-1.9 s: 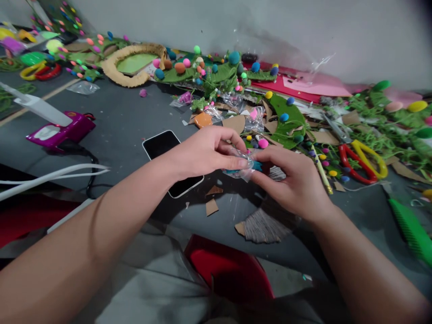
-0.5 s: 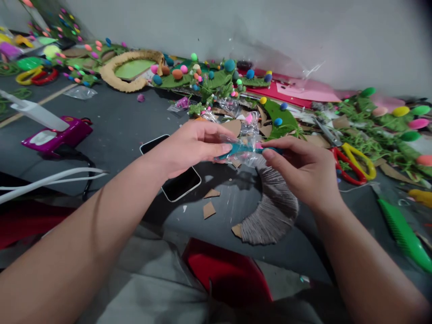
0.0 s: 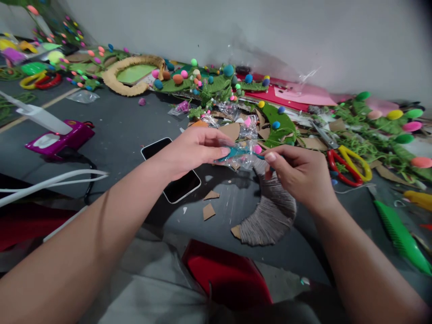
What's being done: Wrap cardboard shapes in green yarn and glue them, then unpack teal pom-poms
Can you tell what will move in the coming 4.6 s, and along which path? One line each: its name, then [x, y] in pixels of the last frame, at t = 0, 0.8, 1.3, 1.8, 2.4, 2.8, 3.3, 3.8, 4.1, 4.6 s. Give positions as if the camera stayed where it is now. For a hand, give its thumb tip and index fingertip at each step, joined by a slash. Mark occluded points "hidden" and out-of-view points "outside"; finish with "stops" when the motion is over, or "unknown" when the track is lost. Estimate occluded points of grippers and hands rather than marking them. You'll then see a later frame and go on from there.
teal clay lump: [264, 157] [268, 155] [266, 154] [273, 149] [265, 153] [256, 159] [258, 158] [270, 147] [267, 152] [265, 151]
left hand: [232, 152]/[235, 147] [233, 152]/[234, 146] [233, 153]/[235, 147] [230, 149]/[232, 144] [234, 154]/[237, 148] [242, 160]/[242, 154] [244, 159]/[242, 152] [234, 153]/[239, 143] [235, 155]/[240, 146] [234, 156]/[239, 147]
right hand: [264, 153]/[261, 157] [268, 152]/[260, 154] [267, 151]/[264, 155] [275, 146]/[273, 148] [259, 158]/[262, 149] [249, 165]/[252, 156] [253, 162]/[253, 155] [277, 144]/[263, 139] [262, 156]/[263, 148] [261, 157]/[262, 147]

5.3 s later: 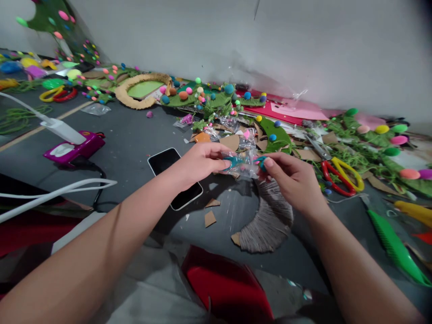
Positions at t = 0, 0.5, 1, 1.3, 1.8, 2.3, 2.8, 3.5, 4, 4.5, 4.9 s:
small clear plastic bag of teal clay: [241, 164] [239, 164] [240, 164] [238, 162] [229, 155] [241, 168] [243, 170] [245, 164] [250, 168] [261, 154] [277, 145]
teal clay lump: [263, 163] [273, 165] [277, 163] [279, 161] [275, 165] [272, 169] hidden hidden hidden hidden hidden
left hand: [233, 165]/[237, 158] [232, 164]/[237, 157] [232, 165]/[238, 157] [231, 160]/[235, 154] [224, 153]/[227, 147] [236, 165]/[239, 160] [239, 170]/[242, 162] [241, 163]/[236, 151] [243, 165]/[246, 157] [224, 129]/[232, 126] [234, 169]/[243, 115]
right hand: [263, 161]/[258, 161] [279, 151]/[274, 173] [269, 161]/[262, 157] [270, 160]/[262, 157] [266, 162]/[261, 157] [254, 173]/[252, 166] [247, 178]/[245, 165] [255, 170]/[254, 175] [255, 169]/[254, 169] [268, 162]/[269, 155] [284, 154]/[282, 151]

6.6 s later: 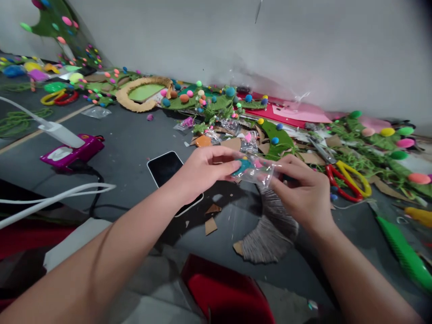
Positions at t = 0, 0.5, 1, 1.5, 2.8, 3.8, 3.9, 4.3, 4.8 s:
small clear plastic bag of teal clay: [255, 169] [254, 178] [254, 178] [253, 181] [259, 178] [256, 161] [250, 157] [221, 149] [215, 157]
left hand: [245, 160]/[244, 157] [252, 176]/[247, 164] [252, 178]/[250, 168] [255, 179]/[247, 164] [246, 175]/[248, 178] [227, 162]/[231, 163] [223, 157]/[226, 160] [205, 146]/[207, 149] [206, 157]/[202, 148]
right hand: [261, 177]/[258, 167] [252, 185]/[250, 171] [250, 185]/[253, 180] [249, 186]/[250, 180] [253, 185]/[256, 174] [268, 170]/[268, 167] [271, 168]/[270, 162] [278, 160]/[271, 156] [263, 171]/[262, 161]

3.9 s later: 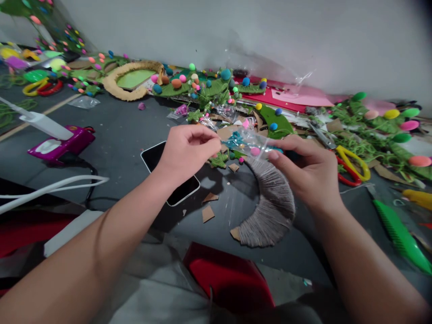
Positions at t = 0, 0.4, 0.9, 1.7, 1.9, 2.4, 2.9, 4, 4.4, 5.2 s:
small clear plastic bag of teal clay: [246, 141] [216, 136] [211, 145] [215, 152] stops
teal clay lump: [277, 150] [276, 145] [276, 154] [291, 187] [277, 182] [270, 176] [258, 175] [274, 177] [274, 172] [322, 167]
left hand: [218, 144]/[221, 146] [199, 133]/[201, 137] [201, 146]/[197, 136] [295, 194]/[292, 180] [289, 189]/[284, 172] [278, 176]/[281, 163] [263, 168]/[276, 156] [281, 183]/[290, 158] [258, 151]/[276, 136] [226, 132]/[281, 150]
right hand: [268, 153]/[267, 147] [276, 145]/[268, 141] [260, 157]/[259, 147] [281, 195]/[282, 179] [272, 204]/[274, 172] [272, 208]/[269, 169] [341, 188]/[304, 156] [357, 172]/[289, 163] [358, 172]/[288, 162] [320, 215]/[344, 148]

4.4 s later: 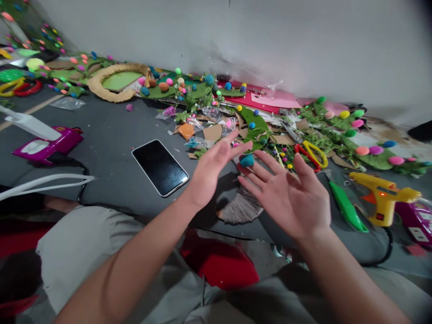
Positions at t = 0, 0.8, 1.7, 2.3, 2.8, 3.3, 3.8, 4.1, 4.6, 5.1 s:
teal clay lump: [247, 160] [273, 151] [259, 156] [264, 158] [300, 150] [292, 150] [283, 152] [271, 155] [295, 140] [249, 164]
left hand: [230, 141]/[246, 131] [205, 128]/[251, 142] [203, 130]/[261, 156] [191, 133]/[264, 159] [200, 138]/[271, 167] [195, 135]/[270, 167] [191, 138]/[264, 157] [195, 141]/[264, 154] [214, 138]/[257, 152] [254, 176]/[258, 145]
right hand: [301, 155]/[256, 151] [273, 185]/[283, 137] [255, 199]/[273, 141] [257, 189]/[282, 138] [300, 160]/[291, 138] [303, 159]/[280, 142] [268, 191]/[284, 138] [273, 190]/[277, 139] [349, 162]/[287, 134] [319, 161]/[239, 164]

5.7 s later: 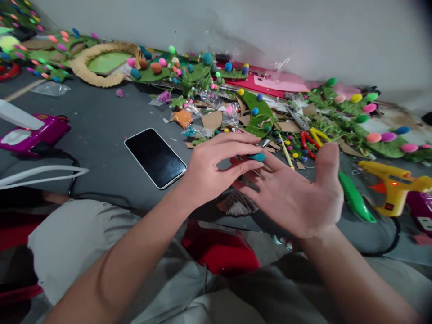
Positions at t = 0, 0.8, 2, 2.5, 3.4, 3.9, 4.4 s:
teal clay lump: [257, 157] [246, 151] [239, 132] [252, 135] [276, 141] [266, 128] [263, 146]
left hand: [261, 165]/[270, 152] [250, 143]/[251, 142] [234, 131]/[245, 125] [278, 200]/[299, 157] [259, 175]/[281, 130] [266, 176]/[281, 121] [219, 125]/[273, 141]
right hand: [332, 150]/[246, 147] [247, 192]/[251, 140] [360, 139]/[275, 116] [348, 145]/[264, 126] [352, 150]/[247, 132] [346, 155]/[260, 126] [299, 188]/[267, 124]

